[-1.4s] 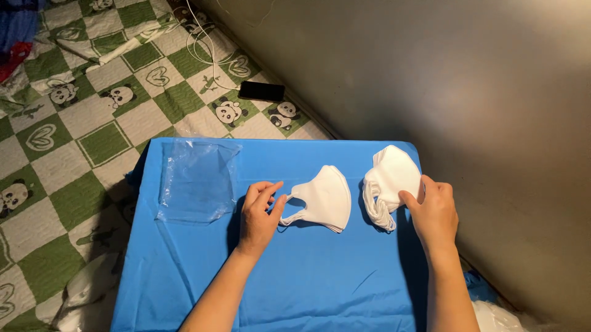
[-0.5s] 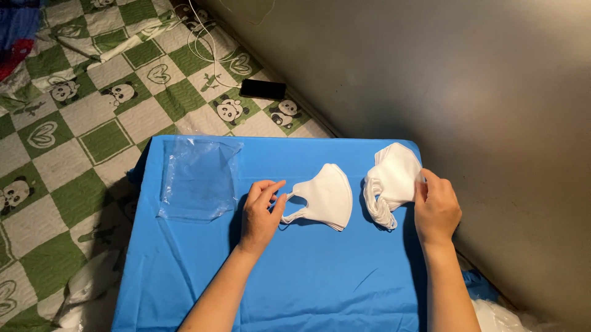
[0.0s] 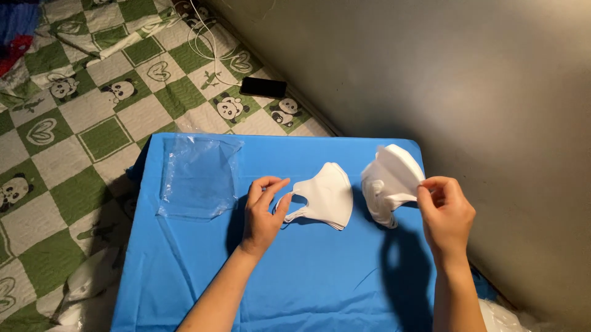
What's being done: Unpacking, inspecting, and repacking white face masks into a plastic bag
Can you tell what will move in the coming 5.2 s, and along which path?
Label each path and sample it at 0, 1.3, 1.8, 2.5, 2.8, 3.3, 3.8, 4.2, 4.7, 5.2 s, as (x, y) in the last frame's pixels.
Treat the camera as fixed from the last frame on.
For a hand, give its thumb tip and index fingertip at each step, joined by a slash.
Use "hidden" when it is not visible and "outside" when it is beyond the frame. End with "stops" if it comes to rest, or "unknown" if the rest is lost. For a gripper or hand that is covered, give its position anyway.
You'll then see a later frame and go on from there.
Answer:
white face mask: (399, 172) (329, 196) (330, 195) (330, 195) (330, 195) (330, 195) hidden hidden hidden hidden
white face mask: hidden (403, 176) (403, 176) (403, 176) (400, 175) (402, 174) (335, 191) (329, 193) stops
left hand: (291, 195)/(289, 180) (294, 205)/(296, 190) (295, 201)/(292, 185) (295, 198)/(290, 181) (294, 198)/(290, 182) (293, 196)/(290, 181) (297, 200)/(297, 181) (292, 197)/(297, 188) stops
right hand: (420, 190)/(422, 186) (349, 207)/(344, 194) (358, 208)/(353, 188) (421, 180)/(439, 168) (412, 186)/(426, 178) (425, 183)/(428, 181) (357, 205)/(364, 180) (350, 204)/(353, 181) (347, 201)/(346, 186) (348, 201)/(345, 186)

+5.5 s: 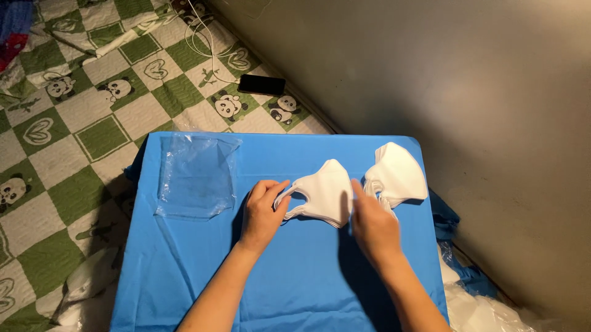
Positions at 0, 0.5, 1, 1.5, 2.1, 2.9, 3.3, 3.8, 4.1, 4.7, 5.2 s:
white face mask: (400, 172) (400, 172) (397, 171) (331, 192) (327, 192) (325, 191) (325, 190) (328, 191) (328, 191) hidden hidden
white face mask: hidden hidden hidden (400, 172) (400, 172) (400, 172) (400, 172) (400, 172) (399, 172) (326, 189) (327, 193)
left hand: (290, 197)/(289, 182) (286, 191)/(282, 177) (287, 192)/(283, 178) (309, 220)/(297, 178) (291, 197)/(294, 186) (285, 197)/(292, 186) (294, 199)/(291, 180) (289, 192)/(283, 176) (288, 191)/(282, 176) (295, 202)/(293, 181) (291, 191)/(293, 182)
right hand: (356, 201)/(355, 179) (406, 187)/(425, 173) (415, 182)/(423, 180) (360, 213)/(363, 187) (344, 208)/(347, 181) (345, 203)/(342, 184) (350, 206)/(348, 187) (403, 188)/(428, 168) (408, 186)/(424, 171) (352, 203)/(357, 179) (347, 205)/(349, 182)

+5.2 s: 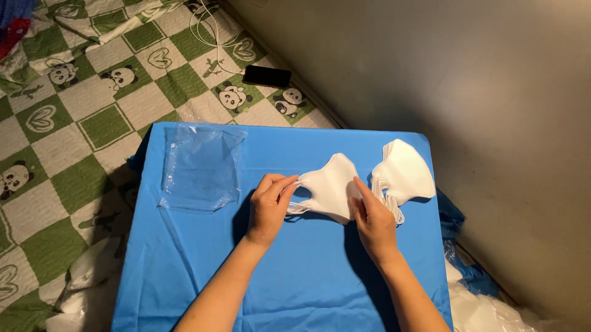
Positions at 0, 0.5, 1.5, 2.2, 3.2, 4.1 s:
white face mask: (407, 170) (407, 170) (401, 168) (338, 193) (332, 188) (334, 188)
left hand: (296, 186)/(298, 177) (292, 192)/(296, 176) (295, 189)/(291, 171) (311, 215)/(295, 168) (292, 187)/(297, 176) (295, 187)/(290, 172)
right hand: (352, 201)/(355, 178) (350, 199)/(344, 187) (405, 182)/(427, 164) (370, 211)/(371, 186) (349, 200)/(353, 177) (408, 186)/(434, 163)

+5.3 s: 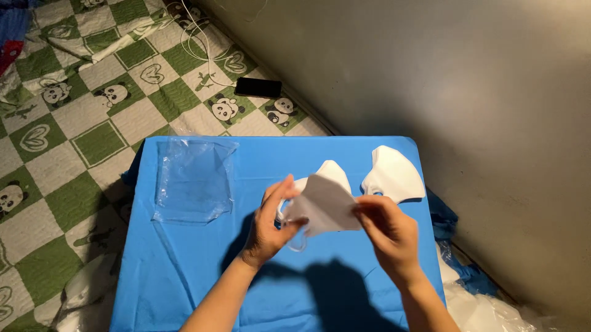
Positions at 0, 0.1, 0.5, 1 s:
white face mask: (325, 205) (327, 194) stops
left hand: (304, 222)/(292, 179) (295, 208)/(292, 182) (288, 195)/(287, 177) (294, 198)/(292, 182)
right hand: (357, 218)/(357, 198) (352, 211)/(354, 190) (351, 201)/(355, 179) (345, 203)/(342, 185)

